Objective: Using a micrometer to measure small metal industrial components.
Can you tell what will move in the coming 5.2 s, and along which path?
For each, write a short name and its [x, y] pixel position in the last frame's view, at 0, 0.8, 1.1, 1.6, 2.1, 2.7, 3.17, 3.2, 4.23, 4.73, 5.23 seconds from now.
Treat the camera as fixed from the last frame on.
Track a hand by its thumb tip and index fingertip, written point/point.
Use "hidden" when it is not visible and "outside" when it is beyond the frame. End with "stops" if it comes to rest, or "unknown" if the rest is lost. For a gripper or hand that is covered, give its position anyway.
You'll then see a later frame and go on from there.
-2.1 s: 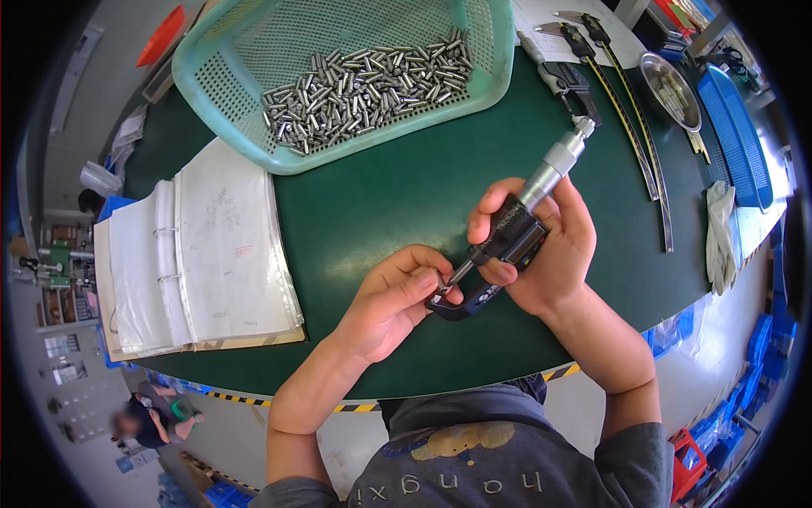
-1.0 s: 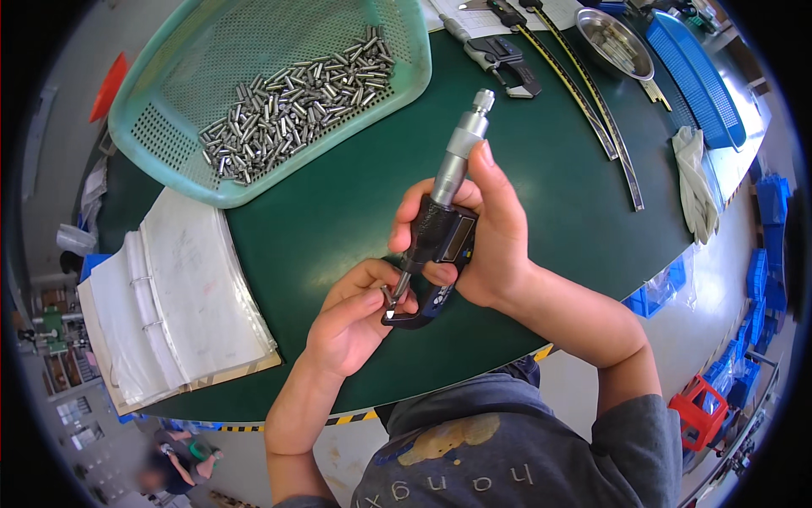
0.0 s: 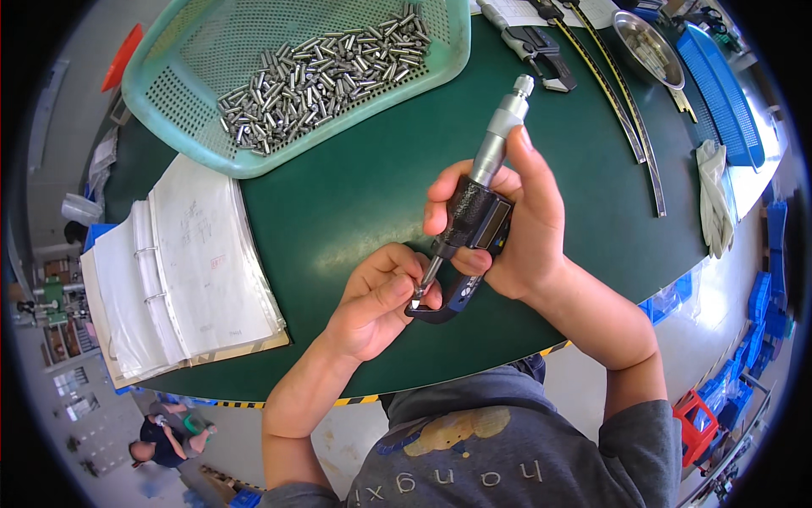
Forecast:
black digital micrometer: [477, 213] [479, 213] [484, 208] [473, 222] [490, 220] [464, 239] [461, 244] [461, 245] [459, 233] [450, 242] [452, 240]
left hand: [401, 281]/[411, 276] [401, 274]/[412, 266] [410, 249]/[418, 243] [408, 281]/[416, 265] [417, 251]/[416, 233] [354, 90]/[350, 84] [334, 259]/[326, 233] [327, 262]/[319, 237] [289, 38]/[291, 29] [384, 98]/[379, 92] [396, 88]/[390, 84]
right hand: [526, 126]/[446, 195] [519, 136]/[451, 184] [527, 137]/[459, 176] [505, 141]/[443, 197] [557, 133]/[471, 208] [523, 150]/[428, 227] [525, 157]/[426, 231] [522, 160]/[425, 236] [505, 163]/[422, 219] [493, 177]/[412, 231] unknown

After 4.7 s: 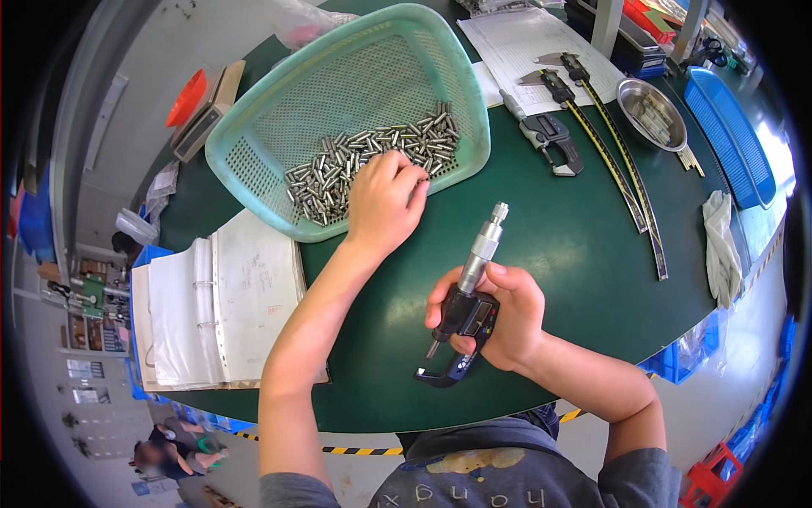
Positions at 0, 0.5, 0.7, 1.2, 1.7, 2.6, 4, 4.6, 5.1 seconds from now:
black digital micrometer: [464, 310] [467, 308] [467, 307] [487, 281] [487, 293] [480, 301] stops
small steel pin: hidden hidden hidden [422, 328] [436, 353] [433, 358] [427, 350] [433, 355] [428, 350]
left hand: [423, 185]/[418, 180] [433, 175]/[427, 173] [432, 182]/[426, 178] [405, 325]/[412, 316] [425, 351]/[433, 343] [425, 355]/[431, 348] [417, 347]/[428, 338] [422, 348]/[437, 344] [415, 345]/[436, 340]

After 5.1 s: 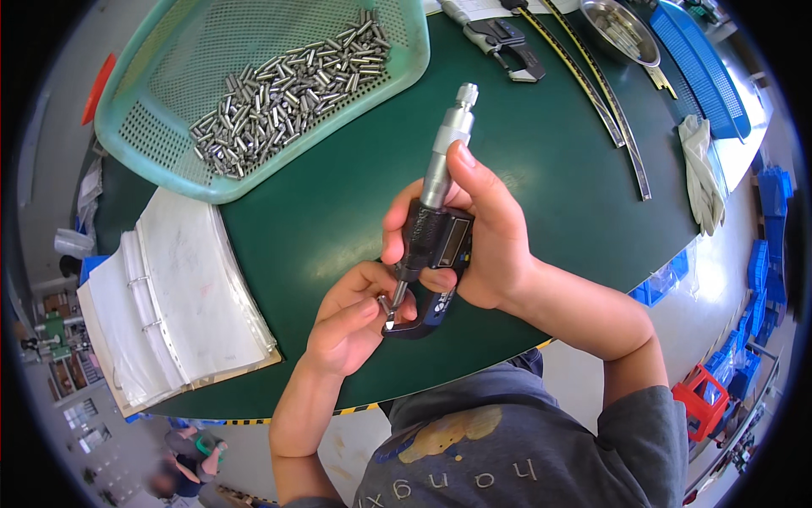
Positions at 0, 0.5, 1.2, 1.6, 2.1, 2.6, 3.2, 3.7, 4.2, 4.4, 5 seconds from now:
black digital micrometer: [435, 234] [434, 229] [435, 237] [435, 236] [436, 243] [412, 237] [396, 253] [408, 245] [425, 238] [419, 238] [434, 238]
small steel pin: hidden hidden hidden hidden hidden [366, 278] [392, 290] [392, 293] [385, 302] stops
left hand: [367, 304]/[391, 292] [356, 293]/[371, 282] [338, 81]/[337, 70] [355, 70]/[355, 59] [338, 72]/[334, 63] [345, 271]/[356, 262] [373, 285]/[387, 275] [379, 291]/[388, 275] [373, 299]/[383, 284] [378, 300]/[389, 290] [371, 299]/[386, 288]
right hand: [467, 136]/[395, 223] [473, 135]/[398, 213] [469, 147]/[389, 223] [464, 149]/[386, 219] [464, 151]/[384, 222] [475, 134]/[406, 198] [485, 141]/[412, 206] [497, 130]/[407, 211] [484, 133]/[394, 214] [482, 131]/[397, 211] [479, 131]/[397, 221]

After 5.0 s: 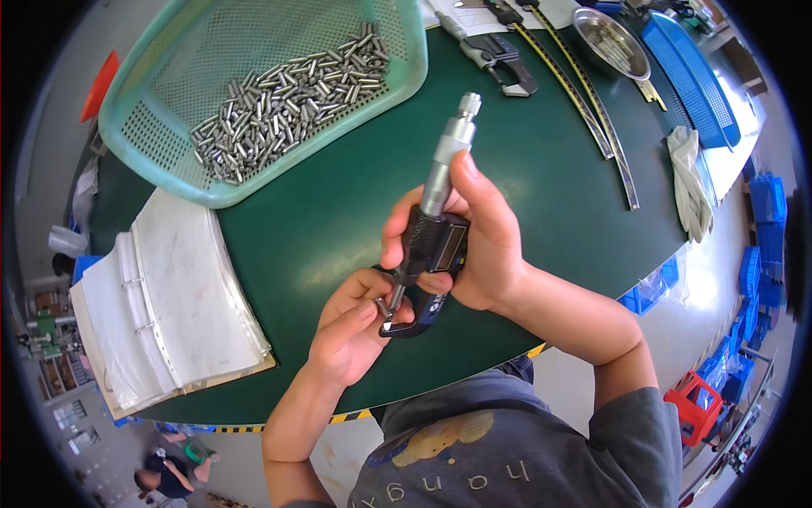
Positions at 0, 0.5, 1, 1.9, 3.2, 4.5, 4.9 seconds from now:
black digital micrometer: [433, 241] [436, 228] [511, 167] [508, 143] [495, 122] stops
gray digital micrometer: [488, 51] [488, 51] [488, 51] [488, 51] hidden [389, 239] [391, 240]
small steel pin: [383, 309] [384, 278] [367, 244] [345, 265] [369, 233] [355, 294] [356, 293]
left hand: [368, 304]/[382, 293] [357, 269]/[372, 261] [352, 239]/[359, 228] [330, 259]/[336, 249] [357, 228]/[366, 217] [345, 292]/[345, 278] [345, 293]/[345, 279]
right hand: [474, 143]/[394, 228] [485, 135]/[414, 192] [518, 111]/[508, 129] [497, 144]/[515, 129] [496, 40]/[509, 38] [429, 155]/[370, 227] [431, 157]/[369, 228]

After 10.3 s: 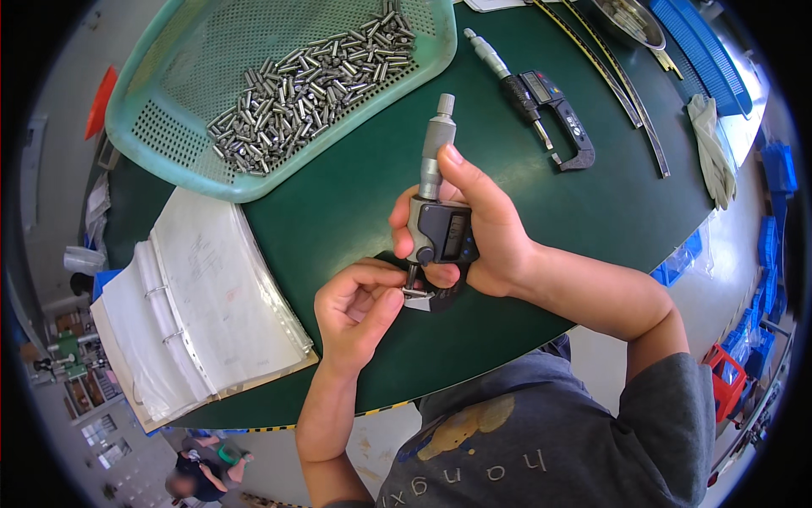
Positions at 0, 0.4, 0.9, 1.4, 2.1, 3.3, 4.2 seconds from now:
gray digital micrometer: [440, 230] [438, 229] [443, 225] [442, 228] [441, 229] [444, 213] [432, 227]
small steel pin: [415, 293] [417, 293] [410, 285] [415, 291] [410, 288] [383, 269] hidden
left hand: [398, 290]/[396, 277] [400, 286]/[399, 282] [394, 288]/[398, 270] [398, 288]/[402, 281] [398, 287]/[401, 281] [366, 269]/[365, 258] [291, 122]/[285, 116]
right hand: [453, 141]/[403, 223] [458, 139]/[397, 220] [464, 141]/[401, 213] [465, 136]/[402, 218] [459, 137]/[401, 220] [467, 127]/[403, 203] [445, 140]/[391, 219]

